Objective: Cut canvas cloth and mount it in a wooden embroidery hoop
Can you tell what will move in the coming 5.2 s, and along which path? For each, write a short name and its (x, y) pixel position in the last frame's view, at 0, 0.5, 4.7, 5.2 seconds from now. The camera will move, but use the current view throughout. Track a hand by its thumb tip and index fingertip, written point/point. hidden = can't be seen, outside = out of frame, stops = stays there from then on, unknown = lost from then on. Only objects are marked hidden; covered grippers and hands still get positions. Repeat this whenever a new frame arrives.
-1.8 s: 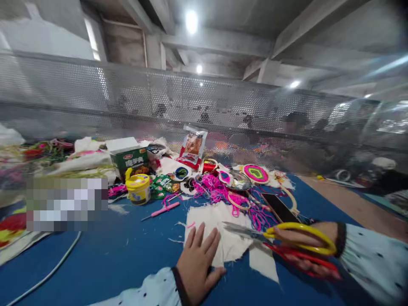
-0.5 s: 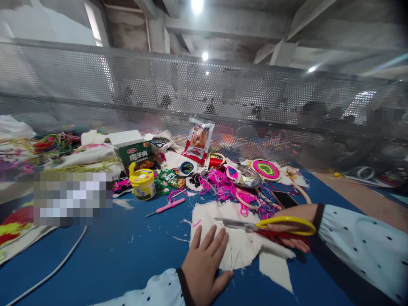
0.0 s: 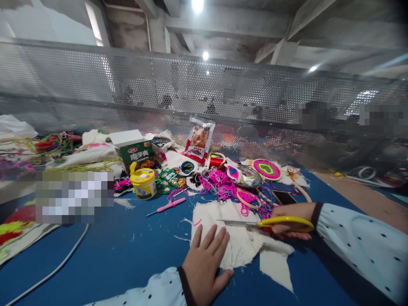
right hand: (273, 230)/(283, 238) (266, 213)/(279, 244) unknown

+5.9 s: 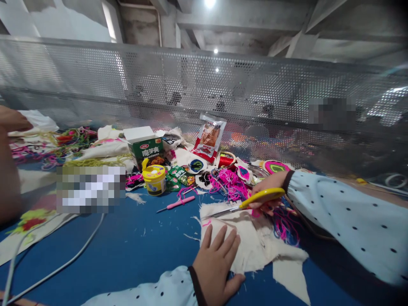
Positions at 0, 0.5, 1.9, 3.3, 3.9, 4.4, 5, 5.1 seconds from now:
scissors with yellow and red handles: (247, 205) (248, 208) (251, 212) hidden (257, 232) (251, 240) (244, 237) (244, 237)
frayed off-white canvas cloth: (242, 238) (241, 239) (241, 239) (232, 239) (230, 242) (229, 244) stops
right hand: (253, 204)/(267, 210) (258, 208)/(263, 215) (266, 225)/(266, 223) unknown

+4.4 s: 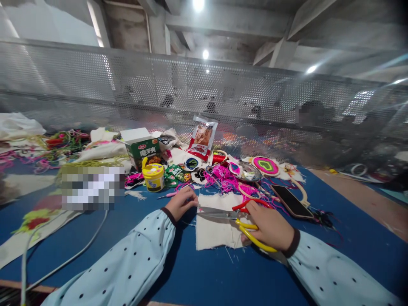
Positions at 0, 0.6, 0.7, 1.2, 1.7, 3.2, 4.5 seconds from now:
scissors with yellow and red handles: (241, 219) (235, 218) (235, 217) (232, 219) (231, 218) (292, 253) (314, 252)
frayed off-white canvas cloth: (223, 225) (222, 226) (222, 226) (221, 227) (220, 226) (236, 228) (227, 207)
left hand: (199, 201)/(196, 204) (200, 203)/(197, 206) (200, 203)/(198, 206) (199, 201)/(197, 205) (199, 201)/(196, 206) (219, 260)/(226, 232) (212, 226)/(222, 215)
right hand: (240, 238)/(248, 215) (236, 237)/(242, 215) (235, 236)/(241, 215) (232, 233)/(239, 214) (231, 233)/(235, 214) (302, 266)/(307, 261) (221, 226)/(221, 213)

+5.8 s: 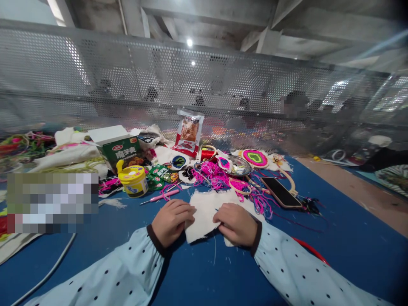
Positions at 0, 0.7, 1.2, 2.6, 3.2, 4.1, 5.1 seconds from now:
left hand: (185, 217)/(195, 221) (199, 236)/(204, 211) (198, 235)/(203, 209) unknown
right hand: (220, 226)/(215, 224) (213, 228)/(212, 224) (215, 221)/(213, 208) (214, 223)/(214, 199) (215, 224)/(213, 200) (213, 227)/(207, 207) (217, 219)/(210, 217)

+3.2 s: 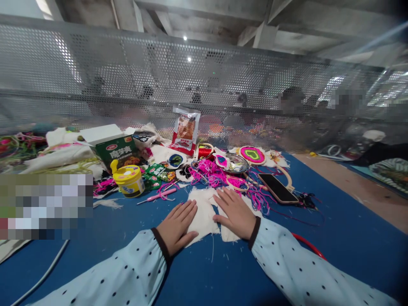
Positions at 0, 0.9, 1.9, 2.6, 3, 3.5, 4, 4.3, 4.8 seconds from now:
right hand: (212, 221)/(211, 199) (210, 225)/(204, 205) (214, 217)/(208, 215) (217, 208)/(215, 210) (214, 215)/(210, 214) (210, 218)/(208, 219) (211, 214)/(212, 217) (222, 199)/(223, 202) (208, 228)/(197, 217)

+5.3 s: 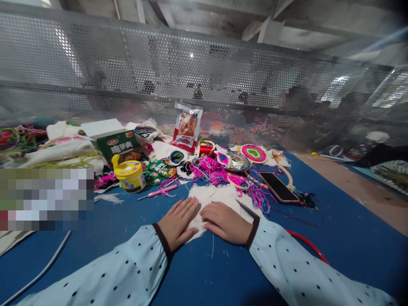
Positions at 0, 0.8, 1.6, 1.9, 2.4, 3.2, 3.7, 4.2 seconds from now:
right hand: (205, 227)/(202, 224) (206, 225)/(206, 225) (223, 200)/(219, 200) (219, 211)/(206, 197) (220, 209)/(207, 194) (211, 216)/(202, 199) (206, 221)/(201, 198) (214, 206)/(212, 194)

